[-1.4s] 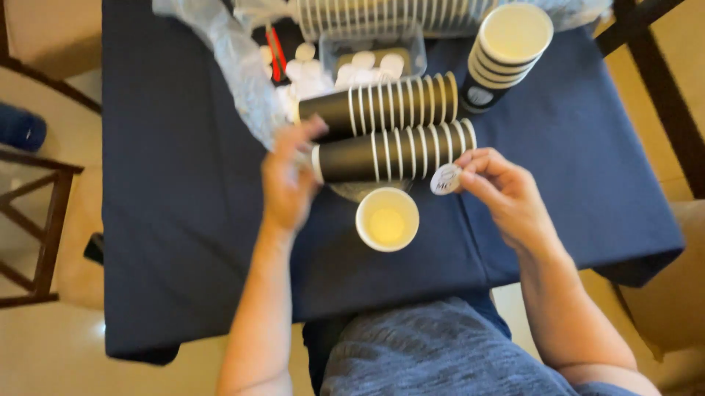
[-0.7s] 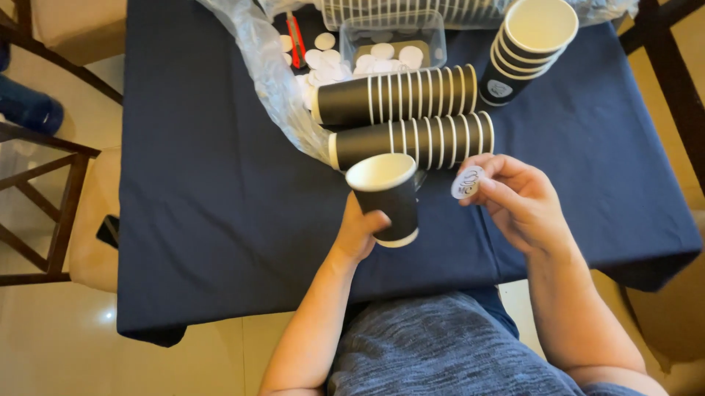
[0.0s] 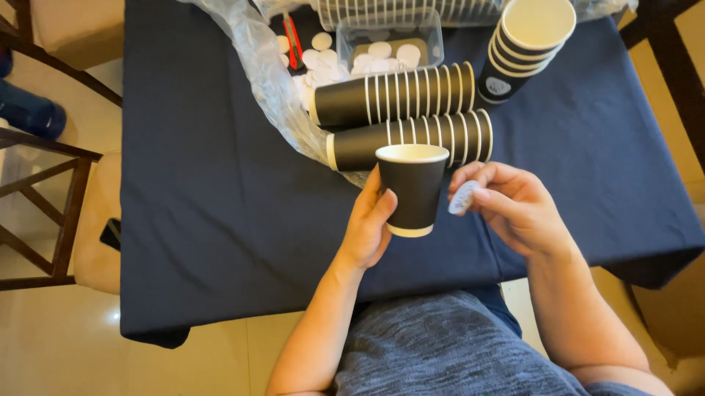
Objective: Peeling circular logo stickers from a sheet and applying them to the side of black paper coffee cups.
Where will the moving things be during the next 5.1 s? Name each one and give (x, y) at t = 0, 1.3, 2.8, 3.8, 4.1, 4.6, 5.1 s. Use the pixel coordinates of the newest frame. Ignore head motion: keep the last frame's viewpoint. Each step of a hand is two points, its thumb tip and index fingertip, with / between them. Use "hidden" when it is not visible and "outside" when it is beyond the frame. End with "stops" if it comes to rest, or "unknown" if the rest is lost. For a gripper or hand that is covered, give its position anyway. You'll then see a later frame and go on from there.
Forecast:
black paper cup: (412, 190) (411, 185) (411, 183) (407, 184) (406, 182) (395, 180) (407, 183)
round logo sticker: (463, 197) (421, 197) (419, 194) (418, 196) (418, 197) (432, 183) (418, 195)
left hand: (398, 189)/(395, 151) (385, 185)/(376, 150) (415, 196)/(376, 147) (378, 186)/(374, 149) (384, 181)/(369, 148) (374, 178)/(358, 148) (383, 182)/(371, 147)
right hand: (478, 193)/(475, 197) (435, 192)/(441, 192) (435, 192)/(440, 192) (433, 187)/(438, 189) (433, 189)/(438, 190) (447, 177)/(453, 181) (431, 191)/(436, 191)

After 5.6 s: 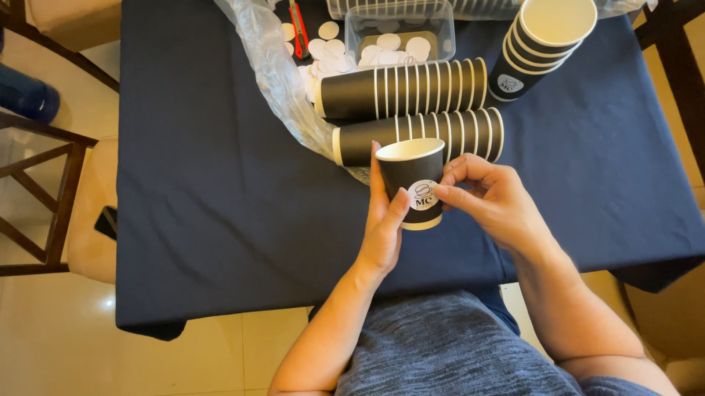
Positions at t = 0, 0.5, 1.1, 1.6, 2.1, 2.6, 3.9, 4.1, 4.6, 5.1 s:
black paper cup: (414, 184) (415, 183) (428, 184) (432, 178) (425, 180) (422, 189) (569, 16) stops
round logo sticker: (423, 195) (423, 194) (437, 201) (439, 189) (434, 194) (427, 204) hidden hidden hidden hidden
black paper cup: (361, 143) (361, 143) (361, 143) (361, 143) (361, 143) (361, 143) (369, 145) (366, 151) (340, 181) (411, 198)
left hand: (410, 189)/(378, 144) (422, 191)/(378, 144) (427, 193)/(388, 145) (410, 180)/(388, 136) (402, 185)/(384, 140) (421, 206)/(382, 148) (373, 180)/(384, 119) (365, 181)/(376, 123) (377, 219)/(335, 152) (421, 233)/(400, 173)
right hand: (437, 190)/(443, 191) (437, 189)/(443, 189) (430, 179)/(465, 123) (448, 185)/(455, 122) (415, 204)/(444, 133) (433, 201)/(431, 150) (398, 172)/(404, 120) (414, 180)/(401, 120) (409, 175)/(401, 115) (417, 34)/(407, 29)

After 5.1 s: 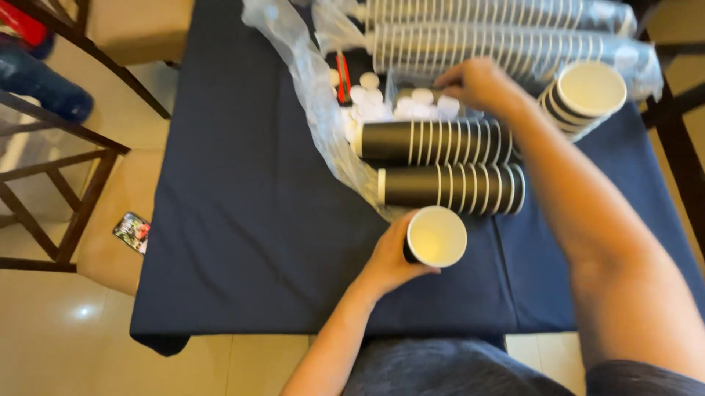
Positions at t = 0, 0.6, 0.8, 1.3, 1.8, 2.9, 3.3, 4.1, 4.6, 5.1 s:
round logo sticker: hidden hidden hidden (447, 106) (449, 232) (437, 230) (438, 230) (447, 249) stops
left hand: (438, 273)/(422, 213) (436, 301)/(403, 200) (401, 276)/(391, 196) (369, 218)/(378, 193) (445, 237)/(437, 201) (451, 238)/(438, 211) (447, 236)/(437, 210) (463, 253)/(454, 227) (464, 256)/(454, 230) (459, 256)/(449, 229)
right hand: (446, 92)/(437, 86) (420, 117)/(426, 101) (423, 104)/(426, 93) (446, 101)/(450, 97) (459, 250)/(459, 249) (451, 245)/(454, 213) (456, 242)/(463, 195) (466, 258)/(463, 200) (465, 262)/(461, 204) (462, 262)/(461, 207)

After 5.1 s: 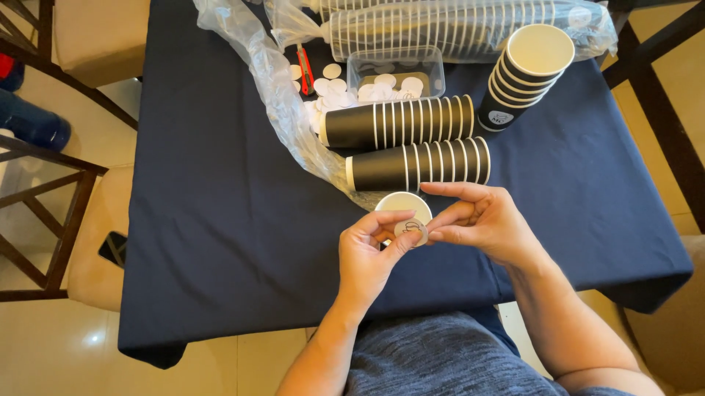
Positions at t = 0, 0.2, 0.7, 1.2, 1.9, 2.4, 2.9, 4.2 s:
round logo sticker: (411, 232) (410, 233) (412, 233) (414, 235) (416, 237) (418, 239) (419, 245) (409, 235)
left hand: (425, 235)/(413, 209) (423, 235)/(411, 211) (425, 236)/(414, 214) (426, 238)/(415, 214) (428, 241)/(417, 217) (430, 243)/(420, 221) (434, 250)/(435, 225) (427, 233)/(427, 224)
right hand: (430, 240)/(424, 187) (430, 240)/(423, 185) (430, 239)/(426, 178) (437, 240)/(429, 174) (438, 241)/(427, 176) (437, 246)/(426, 182) (437, 246)/(422, 194) (428, 231)/(432, 226)

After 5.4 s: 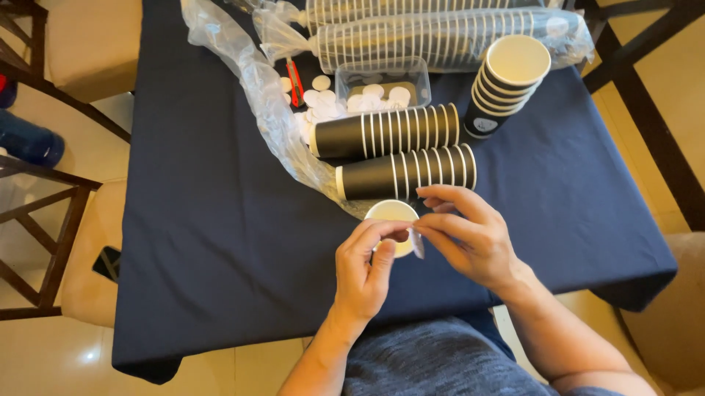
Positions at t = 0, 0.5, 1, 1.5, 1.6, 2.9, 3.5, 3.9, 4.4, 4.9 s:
black paper cup: (391, 227) (391, 227) (391, 227) (391, 227) (391, 227) (381, 229) (390, 224) (381, 211) (387, 207) (375, 204)
round logo sticker: (416, 242) (423, 235) (444, 190) (454, 193) (452, 199) (446, 208) (443, 219) (432, 192) (482, 152) (448, 159)
round white sticker backing: hidden hidden (353, 161) (307, 115) (311, 120) hidden hidden hidden hidden hidden
left hand: (395, 233)/(410, 227) (413, 224)/(408, 225) (337, 156)/(336, 165) (294, 110)/(293, 110) (293, 108)/(298, 102) (391, 266)/(370, 197) (388, 229)/(387, 196) (386, 211)/(365, 183) (403, 226)/(379, 186) (403, 225)/(378, 186)
right hand: (419, 221)/(421, 226) (420, 220)/(422, 223) (462, 185)/(467, 193) (472, 194)/(474, 198) (469, 196)/(471, 201) (457, 205)/(455, 214) (454, 219)/(452, 223) (433, 232)/(444, 199) (405, 249)/(478, 167) (441, 214)/(454, 169)

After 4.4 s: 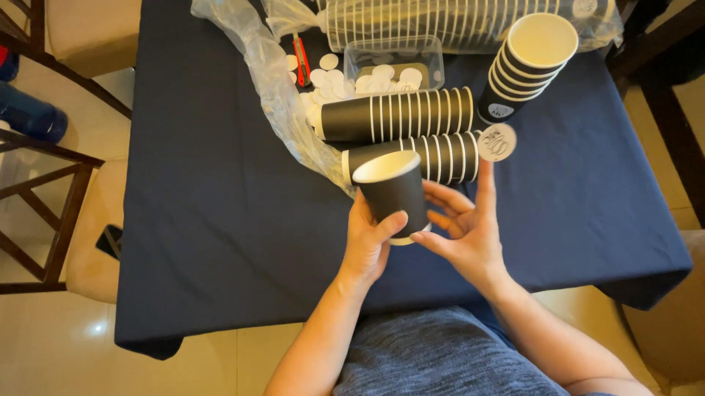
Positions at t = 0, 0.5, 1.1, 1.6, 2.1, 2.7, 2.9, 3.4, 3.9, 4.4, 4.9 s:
black paper cup: (394, 197) (381, 193) (394, 197) (398, 199) (397, 198) (397, 197) (398, 197) (396, 197) (398, 198) (404, 206) (406, 206)
round logo sticker: (497, 142) (460, 148) (417, 207) (410, 206) (409, 205) (407, 204) (408, 204) (407, 207) (407, 209) (406, 215) (411, 218)
left hand: (409, 216)/(385, 174) (409, 216)/(384, 174) (388, 191)/(359, 157) (375, 193)/(360, 161) (371, 194)/(361, 160) (385, 196)/(363, 160) (407, 203)/(364, 160) (409, 203)/(360, 161) (408, 205)/(360, 163) (396, 210)/(367, 170) (382, 206)/(369, 170)
right hand: (411, 240)/(490, 157) (449, 205)/(465, 159) (426, 201)/(429, 206) (423, 198)/(428, 203) (419, 197)/(427, 202) (418, 196)/(424, 200) (419, 198)/(425, 202) (418, 201)/(426, 203) (411, 202)/(435, 204) (407, 213)/(415, 151) (410, 219)/(415, 166)

